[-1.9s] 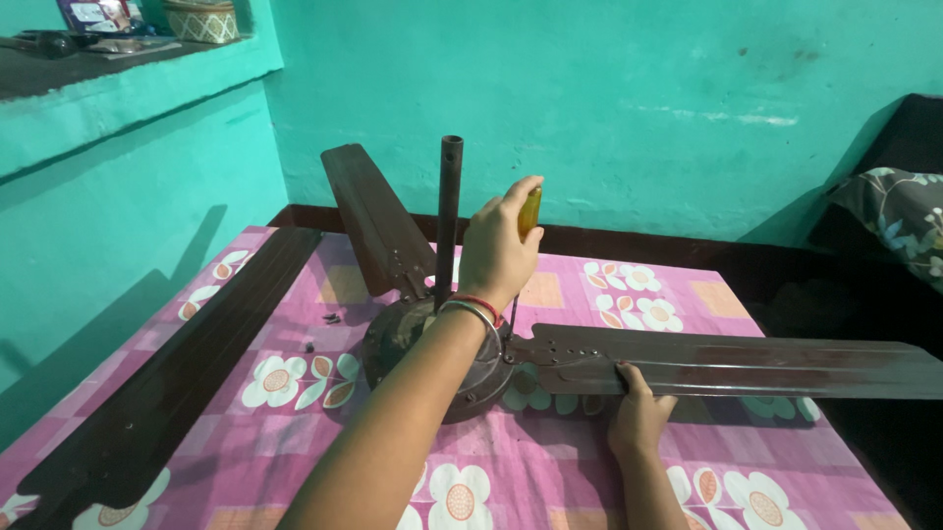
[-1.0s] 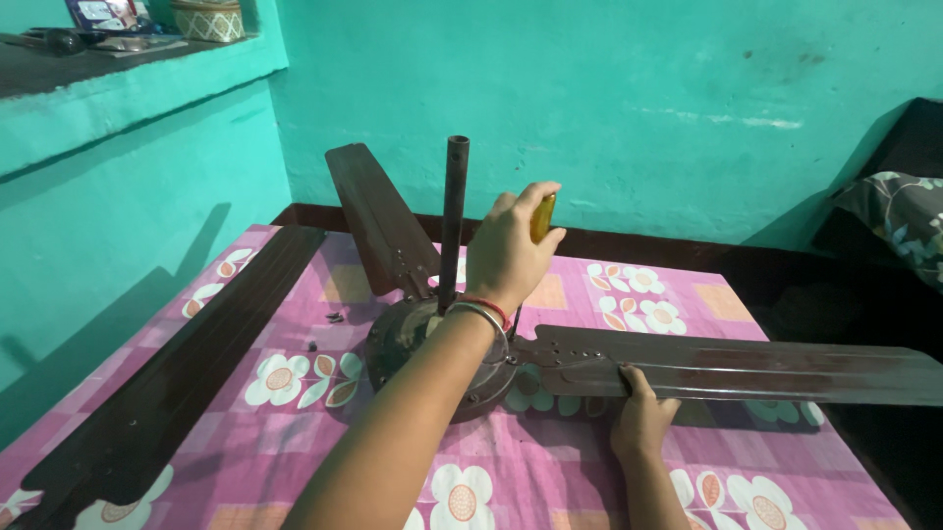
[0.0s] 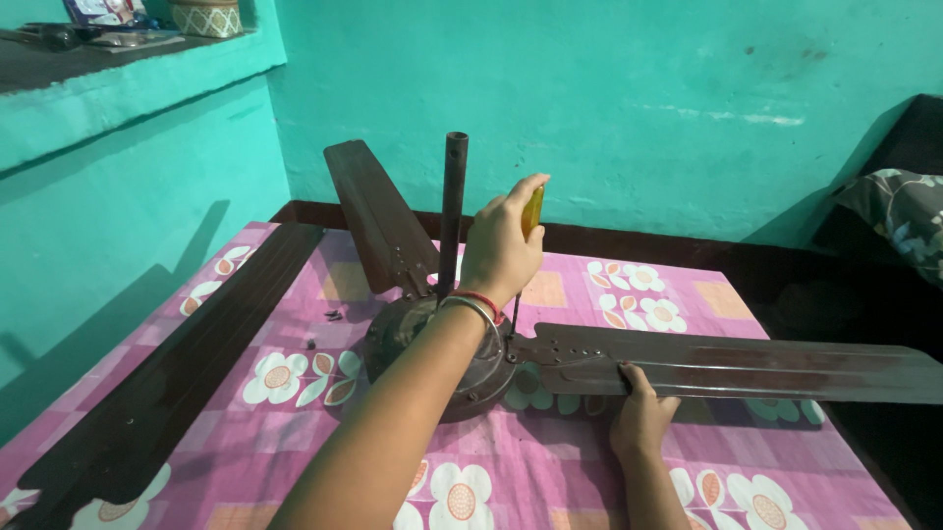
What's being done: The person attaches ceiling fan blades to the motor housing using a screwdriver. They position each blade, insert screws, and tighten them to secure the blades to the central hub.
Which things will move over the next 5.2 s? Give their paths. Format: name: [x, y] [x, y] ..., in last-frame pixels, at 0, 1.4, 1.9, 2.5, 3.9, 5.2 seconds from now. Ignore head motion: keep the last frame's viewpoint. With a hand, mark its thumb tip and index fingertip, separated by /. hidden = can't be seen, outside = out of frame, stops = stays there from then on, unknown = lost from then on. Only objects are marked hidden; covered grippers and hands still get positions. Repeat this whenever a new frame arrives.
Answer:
right hand: [630, 365]/[654, 361] [630, 365]/[654, 361] [630, 365]/[657, 360] [629, 366]/[655, 359] [634, 364]/[662, 358] [621, 364]/[613, 357]

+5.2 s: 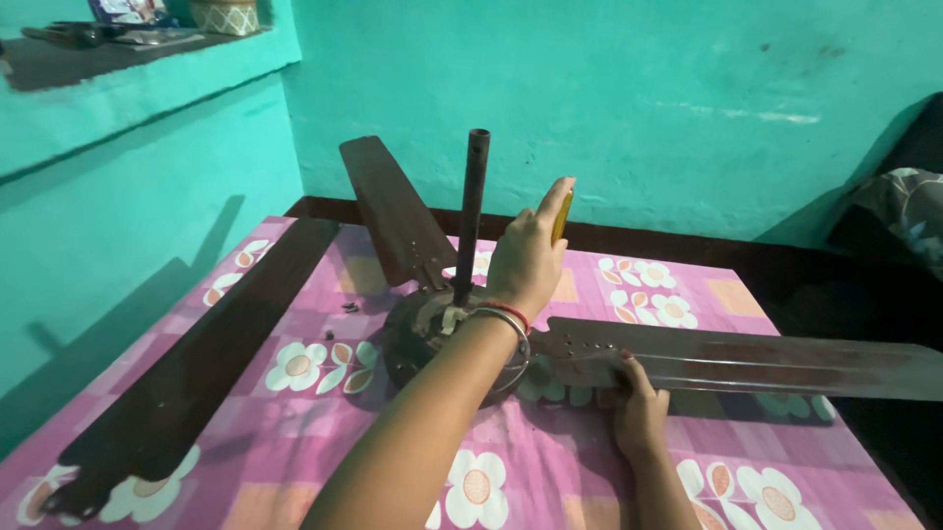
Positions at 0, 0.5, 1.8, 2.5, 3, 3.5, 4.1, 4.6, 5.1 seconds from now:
yellow-handled screwdriver: [553, 250] [529, 344] [495, 459] stops
left hand: [562, 241]/[567, 175] [528, 340]/[496, 302] [519, 374]/[520, 327] [515, 372]/[514, 338] [514, 375]/[515, 337] [431, 305]/[434, 274] [294, 324]/[272, 301] [298, 320]/[281, 305] [298, 322]/[284, 306]
right hand: [631, 360]/[623, 354] [628, 359]/[620, 357] [538, 360]/[530, 317] [533, 366]/[532, 327] [532, 357]/[524, 316] [471, 327]/[457, 270] [353, 342]/[329, 304] [341, 336]/[314, 331] [342, 334]/[324, 320]

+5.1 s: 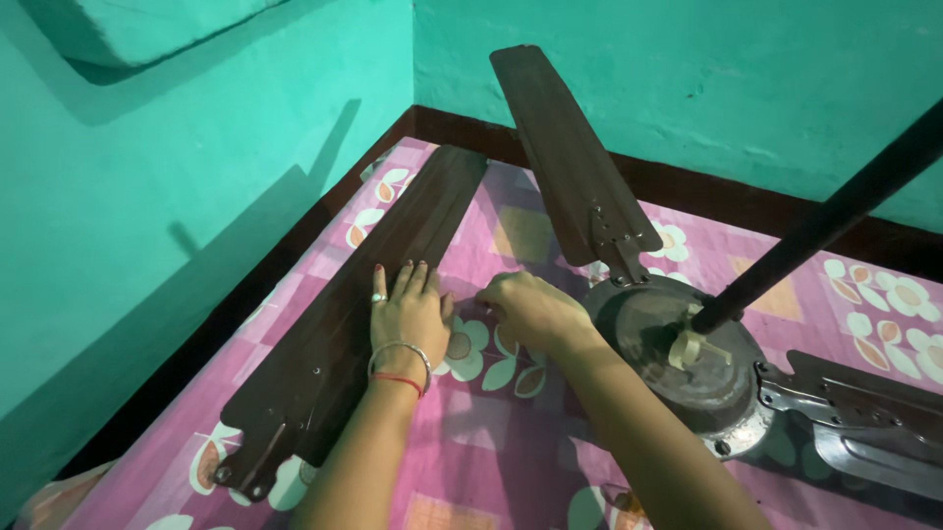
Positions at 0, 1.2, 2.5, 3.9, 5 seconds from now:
yellow-handled screwdriver: [637, 508] [637, 508] outside [786, 419] [781, 360]
small dark screw: hidden hidden hidden [760, 490] [755, 399]
left hand: [448, 295]/[429, 270] [475, 301]/[470, 284] outside [899, 478]/[918, 367] [886, 420]/[901, 320]
right hand: [506, 327]/[482, 302] [512, 354]/[500, 328] [831, 455]/[844, 425] [782, 511]/[788, 483] [781, 409]/[777, 386]

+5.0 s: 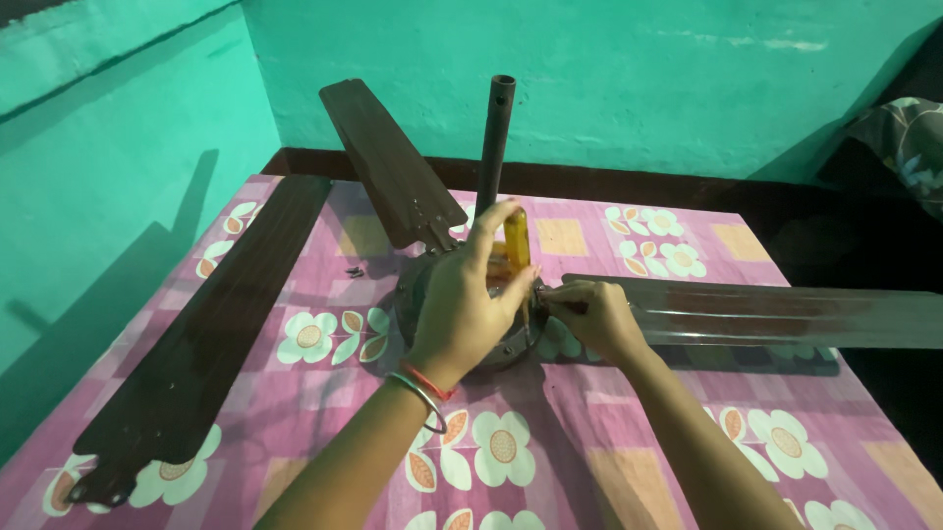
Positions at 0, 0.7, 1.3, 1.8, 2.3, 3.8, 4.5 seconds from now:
yellow-handled screwdriver: [520, 265] [533, 231] [550, 225] [556, 224] [557, 222] [571, 217] [567, 220]
left hand: [537, 271]/[514, 203] [550, 225]/[524, 154] [567, 220]/[551, 152] [575, 220]/[561, 150] [574, 215]/[562, 144] [585, 202]/[601, 135] [577, 204]/[587, 137]

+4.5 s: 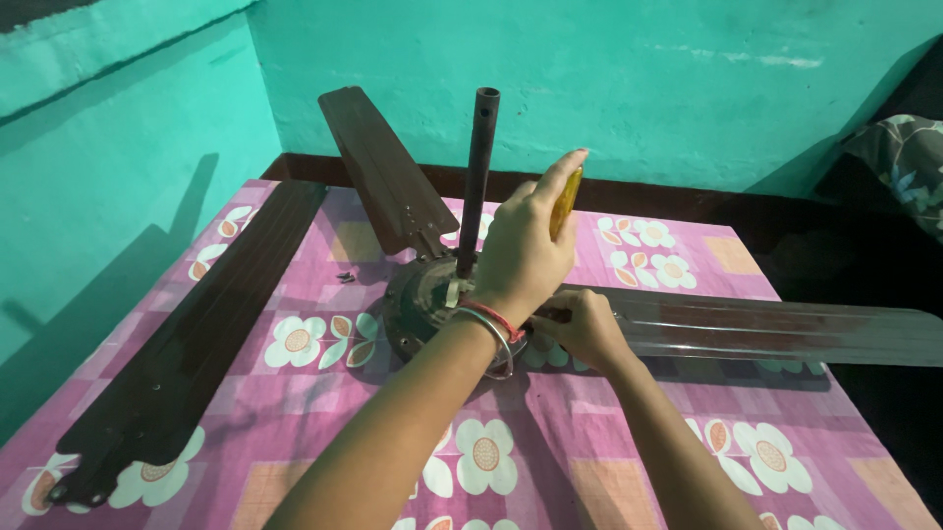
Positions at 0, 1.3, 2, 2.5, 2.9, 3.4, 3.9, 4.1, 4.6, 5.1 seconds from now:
left hand: [567, 216]/[577, 149] [576, 215]/[585, 153] [578, 212]/[591, 146] [584, 217]/[582, 150] [581, 215]/[585, 155] [576, 219]/[593, 154] [578, 239]/[557, 154] [511, 252]/[448, 199] [472, 271]/[456, 230] [474, 262]/[459, 221]
right hand: [534, 321]/[540, 308] [532, 320]/[534, 306] [532, 323]/[537, 311] [533, 322]/[535, 307] [533, 322]/[537, 309] [544, 301]/[538, 287] [564, 206]/[588, 139] [556, 206]/[569, 145] [559, 212]/[570, 151] [558, 204]/[568, 144]

